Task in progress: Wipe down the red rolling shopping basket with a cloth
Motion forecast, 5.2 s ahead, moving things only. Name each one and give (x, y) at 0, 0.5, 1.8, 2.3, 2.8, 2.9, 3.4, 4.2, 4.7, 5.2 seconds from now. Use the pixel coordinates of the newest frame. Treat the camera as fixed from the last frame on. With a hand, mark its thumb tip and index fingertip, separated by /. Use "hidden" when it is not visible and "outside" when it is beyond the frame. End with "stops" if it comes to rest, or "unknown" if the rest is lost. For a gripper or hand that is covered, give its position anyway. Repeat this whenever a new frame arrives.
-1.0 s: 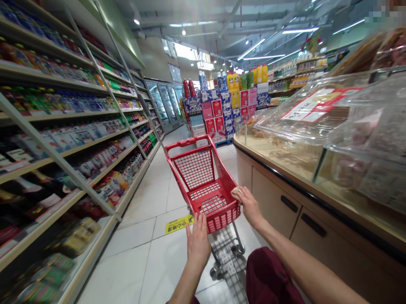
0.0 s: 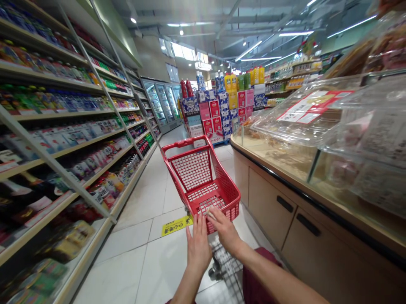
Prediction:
red rolling shopping basket: (202, 184) (203, 183) (202, 184) (201, 185) (201, 185) (202, 184) (202, 183) (198, 186) (192, 197) (190, 200)
small whitish cloth: (212, 212) (215, 203) (230, 196) (235, 195) (222, 206) (213, 214) (218, 203) (236, 193) (230, 211) (237, 198)
left hand: (202, 244)/(204, 217) (201, 245)/(204, 217) (202, 245)/(205, 217) (204, 243)/(205, 217) (206, 241)/(205, 217) (205, 241)/(205, 217) (203, 240)/(203, 216) (216, 232)/(215, 218) (207, 226)/(204, 203) (201, 226)/(199, 203)
right hand: (223, 217)/(212, 210) (225, 213)/(215, 206) (233, 211)/(224, 200) (235, 209)/(226, 198) (232, 217)/(221, 207) (226, 222)/(214, 212) (227, 216)/(215, 207) (242, 199)/(235, 193) (240, 223)/(229, 213) (242, 211)/(232, 200)

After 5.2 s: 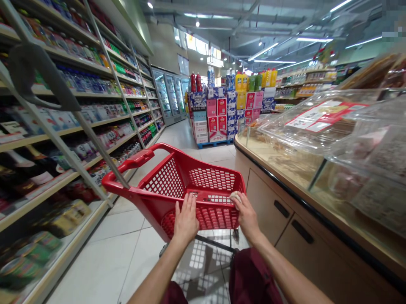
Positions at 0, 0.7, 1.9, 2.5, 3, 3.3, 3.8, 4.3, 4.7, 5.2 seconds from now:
red rolling shopping basket: (189, 193) (192, 194) (196, 194) (198, 197) (198, 199) (198, 198) (201, 194) (196, 193) (194, 192) (195, 189)
small whitish cloth: (235, 197) (242, 212) (217, 208) (193, 222) (173, 229) (199, 224) (223, 207) (232, 195) (242, 203) (237, 191)
left hand: (197, 219)/(198, 197) (199, 217)/(199, 196) (179, 215)/(179, 194) (156, 214)/(164, 194) (150, 209)/(160, 189) (158, 209)/(166, 193) (188, 212)/(192, 195) (198, 214)/(200, 194) (197, 217)/(198, 196) (199, 218)/(199, 196)
right hand: (239, 209)/(230, 198) (249, 226)/(239, 214) (225, 223)/(215, 214) (198, 224)/(187, 217) (174, 232)/(163, 225) (204, 224)/(193, 219) (230, 218)/(220, 208) (241, 213)/(232, 201) (252, 218)/(240, 207) (243, 202)/(235, 191)

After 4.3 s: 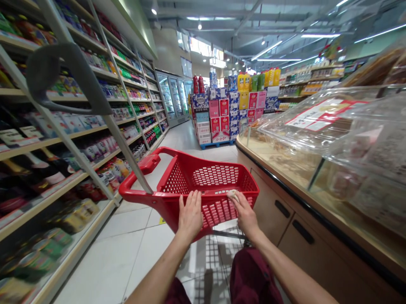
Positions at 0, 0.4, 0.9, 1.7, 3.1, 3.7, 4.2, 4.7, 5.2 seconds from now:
red rolling shopping basket: (197, 193) (194, 191) (195, 189) (195, 190) (194, 194) (199, 200) (203, 205) (201, 212) (197, 214)
small whitish cloth: (232, 195) (243, 203) (236, 191) (252, 188) (249, 186) (227, 194) (217, 201) (248, 198) (213, 204)
right hand: (241, 213)/(231, 201) (252, 218)/(240, 207) (243, 202)/(235, 191) (253, 196)/(245, 189) (249, 194)/(242, 186) (231, 203)/(225, 196) (225, 206)/(216, 199) (242, 207)/(230, 197) (219, 213)/(211, 200)

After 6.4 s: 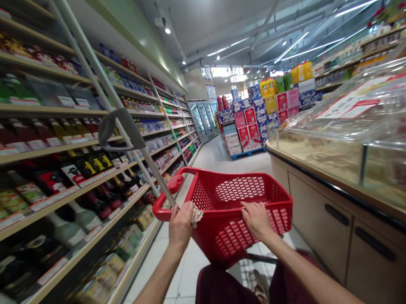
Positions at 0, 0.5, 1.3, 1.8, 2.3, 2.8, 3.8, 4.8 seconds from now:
red rolling shopping basket: (228, 211) (226, 215) (222, 215) (221, 215) (219, 214) (218, 213) (214, 213) (212, 213)
small whitish cloth: (196, 215) (202, 223) (209, 223) (212, 223) (218, 226) (228, 227) (230, 218) (270, 200)
right hand: (244, 212)/(241, 205) (251, 216)/(248, 211) (250, 216)/(247, 208) (251, 218)/(247, 210) (251, 218)/(247, 210) (252, 218)/(247, 211) (233, 222)/(229, 206) (267, 206)/(259, 200)

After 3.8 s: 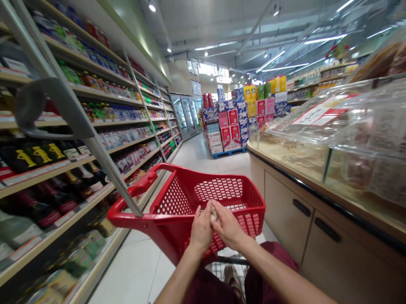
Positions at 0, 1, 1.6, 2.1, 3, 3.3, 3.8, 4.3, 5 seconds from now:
red rolling shopping basket: (197, 211) (194, 211) (199, 210) (200, 209) (202, 211) (204, 211) stops
small whitish cloth: (213, 215) (252, 196) (247, 198) (252, 196) (262, 196) (268, 196) (248, 199) (247, 199) (240, 200)
left hand: (209, 220)/(212, 204) (196, 212)/(201, 209) (202, 211)/(205, 208) (203, 210)/(206, 207) (207, 214)/(210, 208) (207, 215)/(211, 208) (209, 216)/(213, 207) stops
right hand: (216, 220)/(213, 203) (249, 202)/(242, 197) (257, 206)/(248, 196) (256, 204)/(247, 195) (264, 206)/(256, 194) (266, 204)/(257, 193) (258, 208)/(249, 196) (261, 209)/(250, 197) (255, 209)/(244, 197)

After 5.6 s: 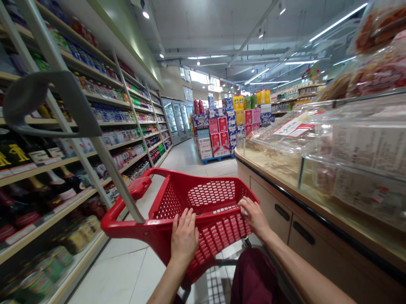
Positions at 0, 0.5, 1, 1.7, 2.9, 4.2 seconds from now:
red rolling shopping basket: (192, 217) (193, 218) (192, 216) (192, 216) (203, 217) (198, 230)
small whitish cloth: (242, 205) (252, 202) (245, 204) (241, 205) (178, 215) (120, 180)
left hand: (196, 226)/(198, 213) (196, 229)/(197, 213) (196, 227)/(195, 210) (196, 229)/(195, 210) (138, 235)/(144, 213) (120, 246)/(138, 216)
right hand: (247, 210)/(241, 203) (250, 212)/(243, 202) (254, 214)/(246, 202) (247, 216)/(238, 203) (183, 227)/(174, 215) (136, 194)/(110, 192)

